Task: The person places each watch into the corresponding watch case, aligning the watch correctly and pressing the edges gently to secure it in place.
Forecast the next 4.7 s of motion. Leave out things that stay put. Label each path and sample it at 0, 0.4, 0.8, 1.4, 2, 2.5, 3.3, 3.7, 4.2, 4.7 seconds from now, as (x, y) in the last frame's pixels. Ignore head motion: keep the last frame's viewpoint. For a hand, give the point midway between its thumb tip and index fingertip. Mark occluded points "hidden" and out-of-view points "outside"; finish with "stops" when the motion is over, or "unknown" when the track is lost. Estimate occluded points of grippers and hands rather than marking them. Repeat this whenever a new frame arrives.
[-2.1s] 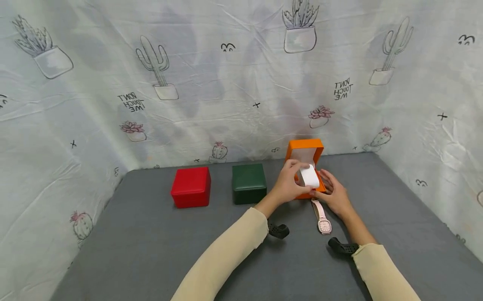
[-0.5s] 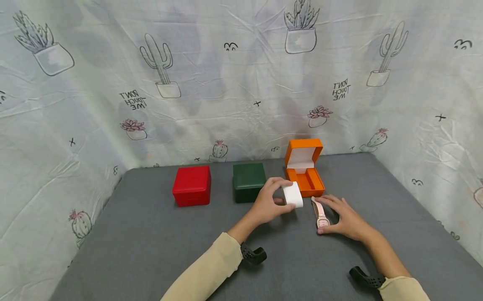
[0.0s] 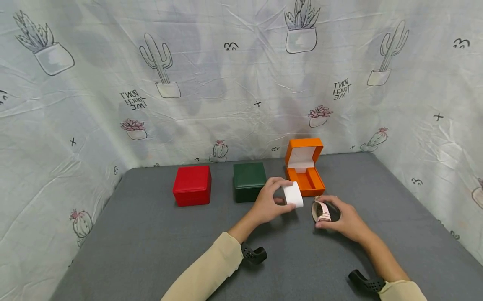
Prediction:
pink wristwatch: (321, 212) (320, 209) (315, 201) (306, 192) (302, 191) (300, 195) (306, 190) (303, 195) (298, 195) (295, 191)
left hand: (293, 196) (296, 198) (297, 199) (295, 194) (294, 196) (292, 198) (289, 191) (290, 195) (285, 195) (282, 193)
right hand: (316, 215) (317, 206) (308, 198) (300, 186) (297, 184) (294, 187) (301, 181) (296, 186) (289, 191) (292, 194)

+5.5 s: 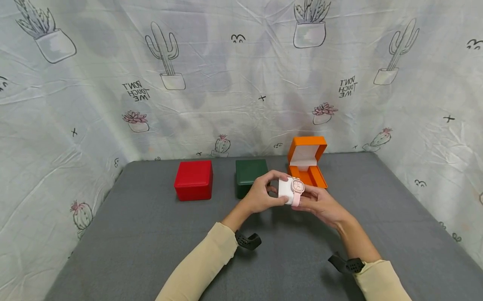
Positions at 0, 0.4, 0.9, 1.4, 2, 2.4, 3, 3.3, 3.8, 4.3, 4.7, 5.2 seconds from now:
white watch cushion: (288, 191) (288, 191) (293, 191) (296, 188) (298, 190) (300, 190) (309, 180) (313, 173) (315, 174) (313, 174) stops
pink wristwatch: (297, 190) (297, 191) (300, 191) (301, 187) (302, 188) (302, 188) (312, 179) (315, 171) (317, 172) (316, 172) (315, 171) (313, 175)
left hand: (286, 190) (287, 192) (292, 191) (294, 189) (296, 191) (297, 191) (306, 181) (310, 173) (313, 172) (311, 173) (310, 172) (309, 176)
right hand: (293, 194) (296, 190) (295, 188) (298, 184) (298, 185) (299, 184) (309, 175) (318, 168) (321, 171) (322, 167) (324, 166) (320, 175)

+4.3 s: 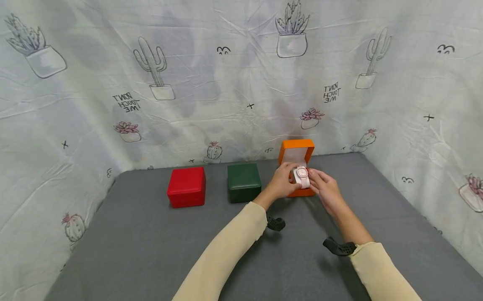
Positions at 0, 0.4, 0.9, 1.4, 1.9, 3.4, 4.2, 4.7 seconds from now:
left hand: (299, 175) (298, 175) (298, 179) (297, 178) (285, 157) (295, 158) (296, 174) unknown
right hand: (310, 170) (311, 169) (308, 178) (306, 182) (307, 183) (304, 180) (314, 173) unknown

